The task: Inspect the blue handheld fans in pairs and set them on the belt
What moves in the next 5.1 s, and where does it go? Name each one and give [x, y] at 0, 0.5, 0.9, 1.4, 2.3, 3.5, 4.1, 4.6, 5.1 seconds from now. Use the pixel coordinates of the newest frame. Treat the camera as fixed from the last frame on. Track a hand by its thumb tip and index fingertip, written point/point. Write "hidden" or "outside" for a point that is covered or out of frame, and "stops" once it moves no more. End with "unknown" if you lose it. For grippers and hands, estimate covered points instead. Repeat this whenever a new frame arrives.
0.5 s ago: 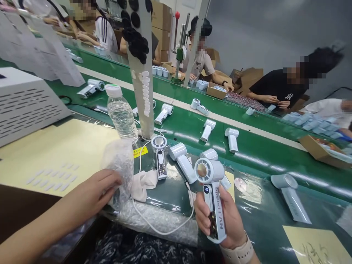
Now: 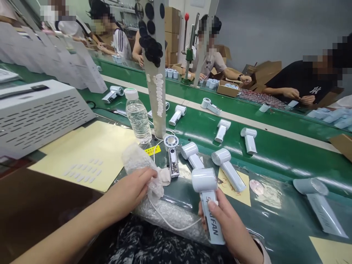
translucent plastic bag: [141, 166] [137, 166] [134, 167] [147, 170] [175, 152] hidden hidden hidden hidden
blue handheld fan: [209, 201] [173, 194] [167, 189] [183, 186] [188, 195] hidden hidden hidden hidden
blue handheld fan: [222, 130] [222, 130] [222, 130] [222, 130] [222, 130] hidden [172, 175] [145, 160] [160, 168]
blue handheld fan: [249, 139] [249, 139] [249, 139] [249, 139] [249, 139] hidden [191, 158] [164, 145] [184, 155]
white charging cable: [175, 229] [175, 229] [175, 229] [175, 229] [175, 229] [175, 229] [175, 229] [177, 244] [174, 244]
right hand: [208, 198]/[201, 190] [175, 211]/[173, 189] [172, 201]/[172, 184] [184, 199]/[183, 182] [183, 180]/[178, 190] unknown

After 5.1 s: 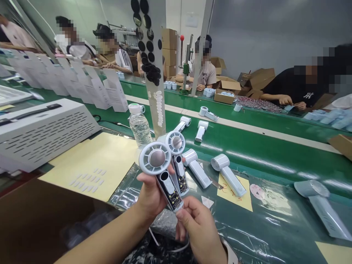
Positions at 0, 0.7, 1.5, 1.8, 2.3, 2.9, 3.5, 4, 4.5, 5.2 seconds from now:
blue handheld fan: [162, 175] [158, 185] [175, 178] [186, 183] [186, 184] [185, 187] [185, 187] [191, 191] [193, 194] [188, 192]
blue handheld fan: [178, 159] [179, 165] [226, 184] [218, 190] [217, 190] [214, 198] [215, 196] [217, 201] [221, 204] [223, 206]
white charging cable: [176, 250] [175, 248] [179, 232] stops
left hand: [141, 173]/[174, 174] [126, 188]/[172, 184] [181, 189]/[186, 169] [192, 202]/[194, 186] [192, 204]/[194, 183] [190, 199]/[192, 197] [190, 196]/[193, 191] [185, 184]/[189, 178] [197, 206]/[195, 192] [188, 191]/[194, 187]
right hand: [176, 204]/[178, 218] [184, 198]/[182, 211] [222, 192]/[214, 185] [210, 206]/[209, 183] [212, 204]/[206, 193] [211, 206]/[203, 196] [211, 200]/[203, 192] [225, 193]/[209, 190] [227, 189]/[214, 205] [223, 207]/[215, 195]

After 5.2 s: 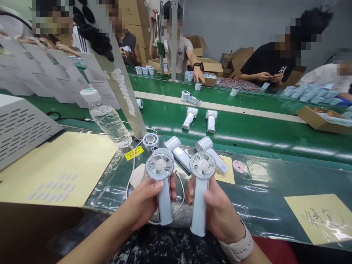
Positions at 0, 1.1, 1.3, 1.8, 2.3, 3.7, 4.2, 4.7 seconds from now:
blue handheld fan: [162, 183] [160, 179] [161, 178] [162, 180] [167, 180] [170, 215] [135, 163] [128, 164]
blue handheld fan: [201, 189] [198, 185] [218, 192] [215, 186] [215, 184] [216, 214] [274, 194] [289, 200]
left hand: [165, 182]/[174, 176] [163, 178]/[171, 173] [163, 177]/[170, 171] [160, 180]/[171, 173] [162, 180]/[173, 171] [176, 219]/[188, 207] [144, 179]/[155, 157] [151, 162]/[149, 153]
right hand: [201, 190]/[195, 180] [197, 200]/[198, 186] [193, 199]/[198, 187] [224, 177]/[204, 193] [225, 180]/[205, 175] [213, 212]/[215, 184] [240, 183]/[241, 172] [243, 189]/[235, 177]

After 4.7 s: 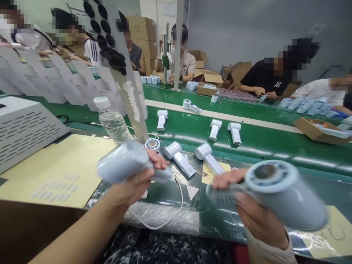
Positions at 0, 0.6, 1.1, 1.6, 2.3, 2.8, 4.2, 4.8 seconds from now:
blue handheld fan: [132, 165] [141, 156] [216, 159] [298, 170] [294, 170] stops
blue handheld fan: [272, 194] [256, 170] [239, 163] [317, 167] [316, 171] stops
blue handheld fan: [215, 129] [215, 129] [215, 129] [215, 129] [216, 117] [149, 173] [127, 172] [130, 172]
blue handheld fan: [235, 132] [235, 132] [235, 132] [235, 132] [229, 113] [165, 159] [146, 157] [149, 156]
white charging cable: [157, 228] [157, 228] [157, 228] [157, 228] [157, 228] [157, 228] [145, 247] [139, 255]
left hand: [155, 163]/[153, 155] [156, 171]/[169, 159] [200, 179]/[195, 153] [170, 176]/[172, 167] [164, 173]/[169, 173] [144, 160]/[165, 164] [85, 171]/[138, 170] [93, 172]/[142, 170]
right hand: [238, 188]/[231, 178] [244, 177]/[233, 161] [216, 176]/[231, 143] [294, 157]/[299, 152] [218, 134]/[219, 133] [174, 193]/[174, 191] [154, 211]/[153, 221] [155, 204]/[153, 216]

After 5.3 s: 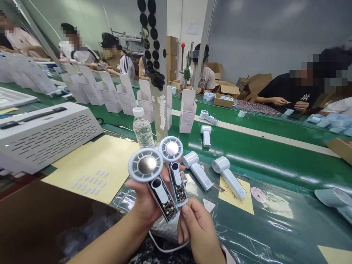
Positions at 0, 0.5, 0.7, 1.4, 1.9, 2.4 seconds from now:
blue handheld fan: [155, 183] [133, 181] [125, 181] [140, 198] [169, 210] [172, 208]
blue handheld fan: [174, 167] [156, 168] [149, 168] [165, 186] [183, 220] [189, 214]
white charging cable: [168, 250] [169, 242] stops
white wiping cloth: [162, 182] [162, 182] [162, 182] [179, 180] [196, 198] [214, 169]
right hand: [184, 202]/[182, 220] [189, 197]/[182, 193] [170, 187]/[163, 184] [174, 186]/[165, 187] [194, 204]/[185, 175] [214, 164]/[204, 162]

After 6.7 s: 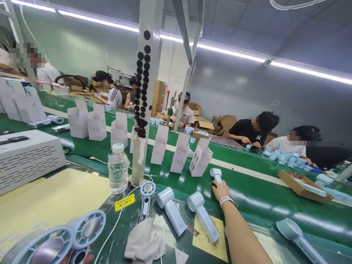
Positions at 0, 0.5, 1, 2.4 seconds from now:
blue handheld fan: hidden hidden [145, 236] [158, 233]
blue handheld fan: [217, 176] [216, 209] [207, 205] [207, 205]
right hand: [213, 180]/[215, 177] [213, 226]/[206, 222] outside/[180, 239] [188, 259]/[182, 248]

